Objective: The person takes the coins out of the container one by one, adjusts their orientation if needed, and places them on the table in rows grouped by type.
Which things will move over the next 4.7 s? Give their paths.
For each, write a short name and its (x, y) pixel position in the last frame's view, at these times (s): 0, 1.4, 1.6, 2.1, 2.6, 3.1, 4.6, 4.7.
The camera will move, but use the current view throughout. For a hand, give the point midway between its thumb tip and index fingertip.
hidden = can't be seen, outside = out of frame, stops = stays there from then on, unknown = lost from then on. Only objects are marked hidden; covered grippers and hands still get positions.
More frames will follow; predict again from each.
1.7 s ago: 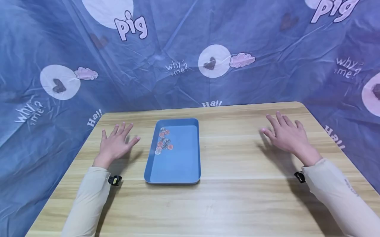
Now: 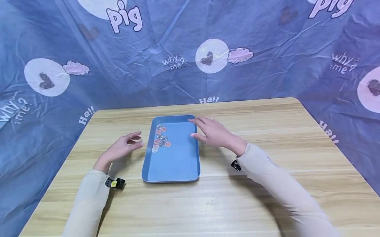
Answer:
copper coin: (167, 144) (167, 144) (167, 144) (167, 144) (167, 145) (167, 145) (168, 135) (168, 134)
left hand: (143, 138) (150, 147) (150, 148) stops
right hand: (193, 128) (172, 143) (171, 144) (170, 145) (170, 146) (170, 147) (171, 135) (171, 134)

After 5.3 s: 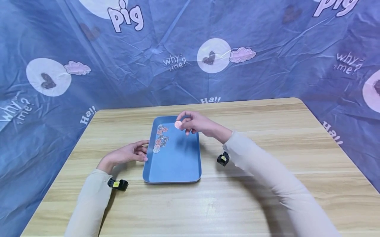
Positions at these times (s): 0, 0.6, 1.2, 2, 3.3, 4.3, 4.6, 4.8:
copper coin: (178, 124) (196, 122) (209, 121) (213, 128) stops
right hand: (182, 125) (200, 123) (213, 122) (217, 129) (217, 130) (219, 123) (218, 119) (215, 119)

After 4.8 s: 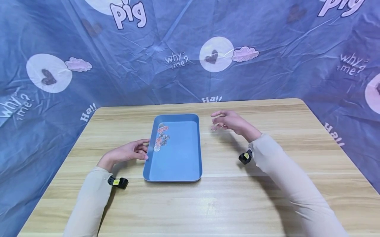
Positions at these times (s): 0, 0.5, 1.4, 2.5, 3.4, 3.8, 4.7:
right hand: (217, 118) (198, 119) (172, 120) (169, 133) (169, 139) stops

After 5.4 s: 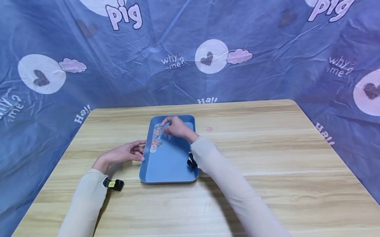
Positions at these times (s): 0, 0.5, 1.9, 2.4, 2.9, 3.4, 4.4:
silver coin: (162, 130) (158, 126) (180, 124) (195, 124) (207, 129) (210, 136) (212, 139)
right hand: (164, 130) (161, 126) (184, 124) (197, 124) (211, 130) (213, 137) (216, 141)

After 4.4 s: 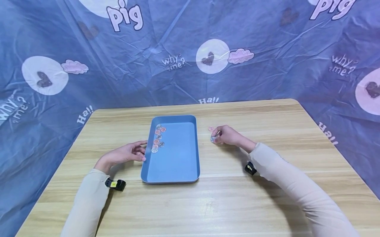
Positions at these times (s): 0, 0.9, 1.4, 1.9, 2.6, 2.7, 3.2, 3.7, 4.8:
right hand: (217, 141) (217, 142) (219, 140) (219, 133) (204, 129) (200, 129) (181, 128) (165, 129) (161, 141)

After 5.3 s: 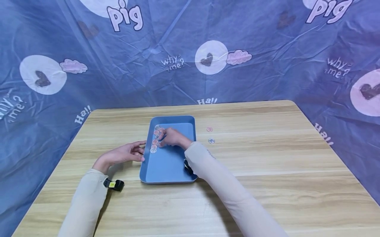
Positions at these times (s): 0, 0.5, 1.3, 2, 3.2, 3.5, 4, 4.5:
silver coin: (160, 145) (160, 144) (161, 144) (159, 142) (152, 135) (156, 131) (168, 124) (183, 119)
right hand: (161, 144) (162, 146) (164, 146) (161, 145) (153, 134) (157, 131) (170, 124) (185, 118)

